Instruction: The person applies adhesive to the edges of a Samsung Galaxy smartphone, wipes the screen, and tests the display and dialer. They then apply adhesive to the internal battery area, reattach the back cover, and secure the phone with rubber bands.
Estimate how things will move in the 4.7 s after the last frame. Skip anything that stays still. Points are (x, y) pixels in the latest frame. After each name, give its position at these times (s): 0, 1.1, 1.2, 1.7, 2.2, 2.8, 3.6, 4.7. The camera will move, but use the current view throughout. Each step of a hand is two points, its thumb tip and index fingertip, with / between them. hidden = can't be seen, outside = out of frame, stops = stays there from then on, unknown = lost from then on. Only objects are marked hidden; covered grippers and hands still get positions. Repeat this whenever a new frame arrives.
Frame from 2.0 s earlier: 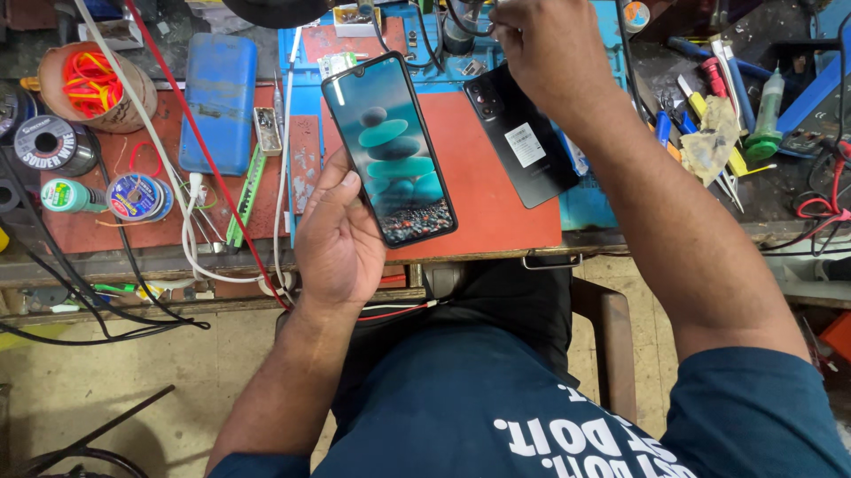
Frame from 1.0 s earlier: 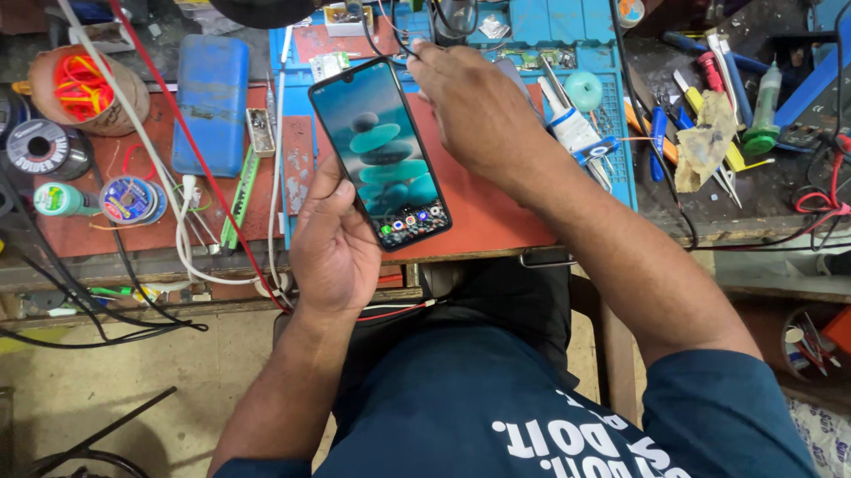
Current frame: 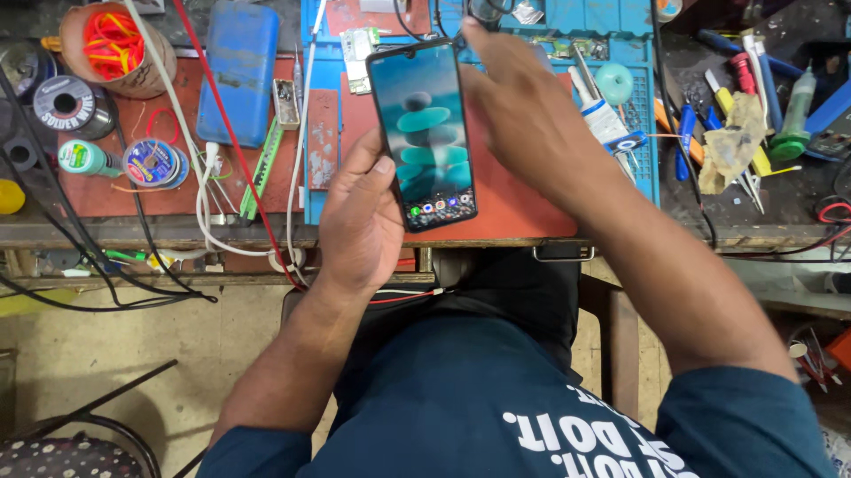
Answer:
black Samsung smartphone with lit screen: (422, 135) (513, 127) (515, 125) (514, 123) (506, 126) (502, 125) (504, 125) (494, 123)
left hand: (385, 162)/(407, 117) (476, 211)/(474, 110) (472, 211)/(474, 110) (460, 166)/(484, 100) (457, 170)/(474, 103) (455, 170)/(471, 102) (456, 172)/(470, 109) (472, 177)/(462, 104)
right hand: (498, 110)/(462, 72) (554, 181)/(521, 134) (558, 176)/(524, 134) (568, 159)/(517, 135) (559, 155)/(509, 134) (555, 155)/(501, 130) (557, 155)/(505, 130) (516, 191)/(501, 133)

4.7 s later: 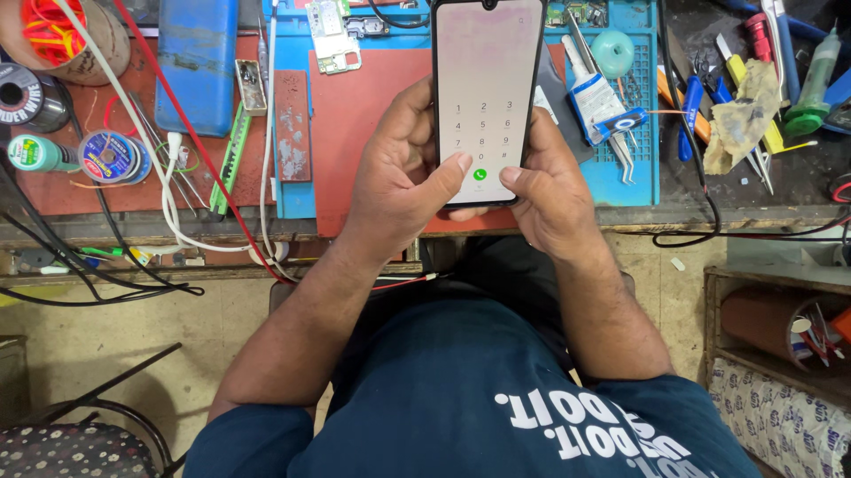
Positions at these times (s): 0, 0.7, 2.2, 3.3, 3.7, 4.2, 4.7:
black Samsung smartphone with lit screen: (485, 98) (491, 100) (433, 120) (447, 108) (452, 108) (455, 112) (458, 112)
left hand: (461, 160)/(450, 78) (464, 169)/(452, 76) (342, 55)/(449, 31) (390, 106)/(468, 69) (392, 106)/(472, 72) (397, 110)/(475, 75) (400, 109)/(477, 73)
right hand: (510, 173)/(494, 108) (489, 155)/(498, 109) (475, 235)/(489, 127) (472, 234)/(487, 178) (471, 239)/(488, 181) (475, 244)/(492, 181) (476, 246)/(494, 183)

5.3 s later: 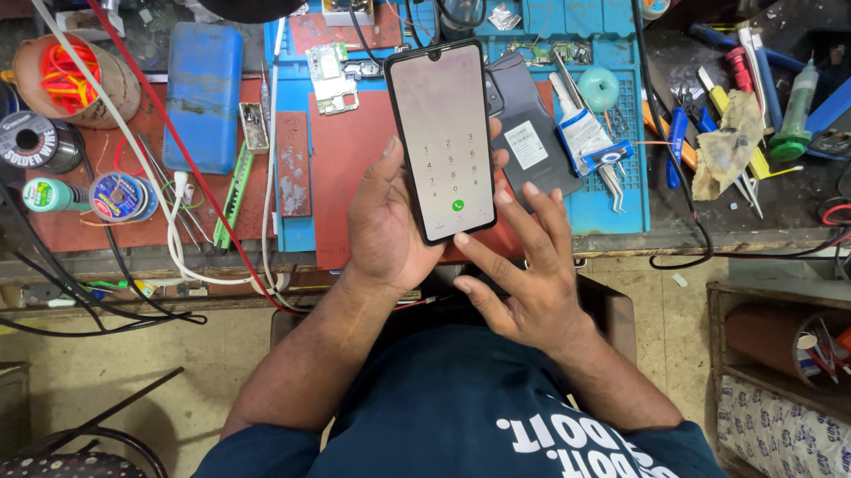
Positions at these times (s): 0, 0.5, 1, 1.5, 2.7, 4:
black Samsung smartphone with lit screen: (441, 141) (444, 140) (442, 145) (437, 145) (441, 149) (457, 155)
left hand: (389, 142)/(465, 111) (389, 140)/(464, 115) (388, 143)/(467, 112) (382, 142)/(460, 122) (387, 149)/(463, 128) (398, 150)/(456, 135)
right hand: (458, 281)/(460, 240) (451, 290)/(452, 240) (479, 271)/(479, 250) (456, 283)/(457, 248) (428, 287)/(427, 236) (443, 166)/(443, 91)

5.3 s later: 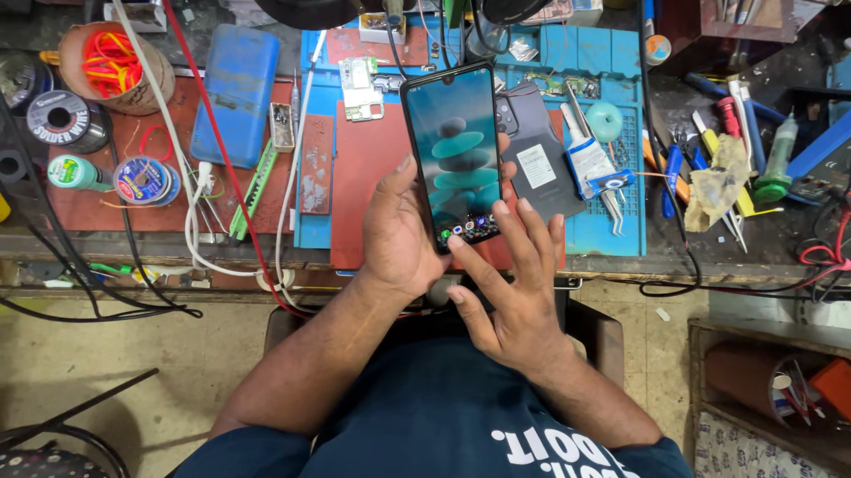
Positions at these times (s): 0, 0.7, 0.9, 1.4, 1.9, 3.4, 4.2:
black Samsung smartphone with lit screen: (453, 157) (454, 157) (454, 158) (453, 157) (459, 157) (435, 148) (429, 147)
left hand: (404, 157)/(463, 125) (407, 159)/(466, 128) (407, 159)/(466, 128) (405, 158)/(466, 127) (410, 162)/(460, 133) (392, 164)/(455, 126) (382, 169)/(442, 128)
right hand: (452, 287)/(452, 241) (439, 291)/(442, 242) (438, 291)/(442, 242) (438, 289)/(441, 242) (434, 240)/(438, 181) (441, 289)/(450, 232) (449, 286)/(473, 223)

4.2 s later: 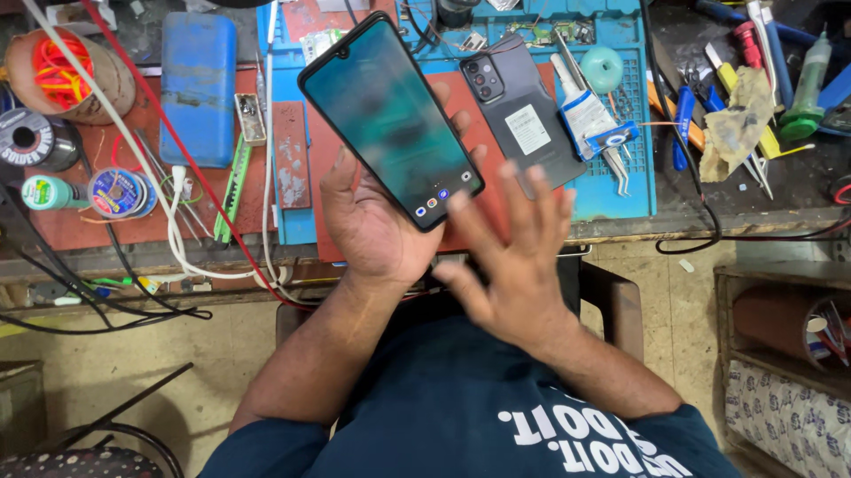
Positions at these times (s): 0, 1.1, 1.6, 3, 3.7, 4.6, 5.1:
black Samsung smartphone with lit screen: (391, 122) (424, 126) (432, 128) (406, 135) (391, 132) (417, 141) (411, 150)
left hand: (340, 153)/(405, 98) (372, 158)/(422, 119) (375, 167)/(433, 127) (357, 158)/(438, 106) (343, 156)/(421, 102) (360, 169)/(421, 133) (358, 177)/(447, 115)
right hand: (438, 267)/(455, 199) (381, 236)/(384, 134) (373, 206)/(378, 119) (465, 255)/(473, 208) (419, 279)/(424, 225) (392, 170)/(411, 73) (451, 247)/(460, 191)

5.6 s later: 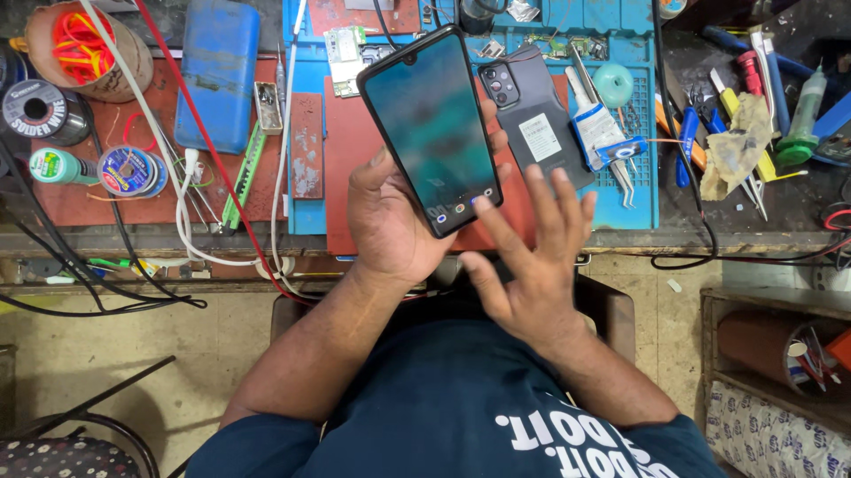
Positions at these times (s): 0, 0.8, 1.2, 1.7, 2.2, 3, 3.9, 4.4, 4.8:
black Samsung smartphone with lit screen: (431, 130) (421, 124) (434, 130) (441, 131) (435, 129) (438, 132) (436, 136) (447, 127) (446, 144)
left hand: (384, 150)/(457, 102) (372, 148)/(445, 99) (384, 158)/(439, 124) (385, 157)/(451, 113) (394, 147)/(464, 95) (386, 146)/(463, 88) (387, 148)/(460, 95) (392, 142)/(454, 98) (407, 165)/(461, 117)
right hand: (463, 256)/(479, 203) (433, 283)/(439, 228) (425, 200)/(443, 118) (391, 195)/(400, 111) (468, 264)/(483, 212) (477, 269)/(481, 227) (491, 262)/(495, 226) (490, 259)/(503, 213) (467, 266)/(485, 229)

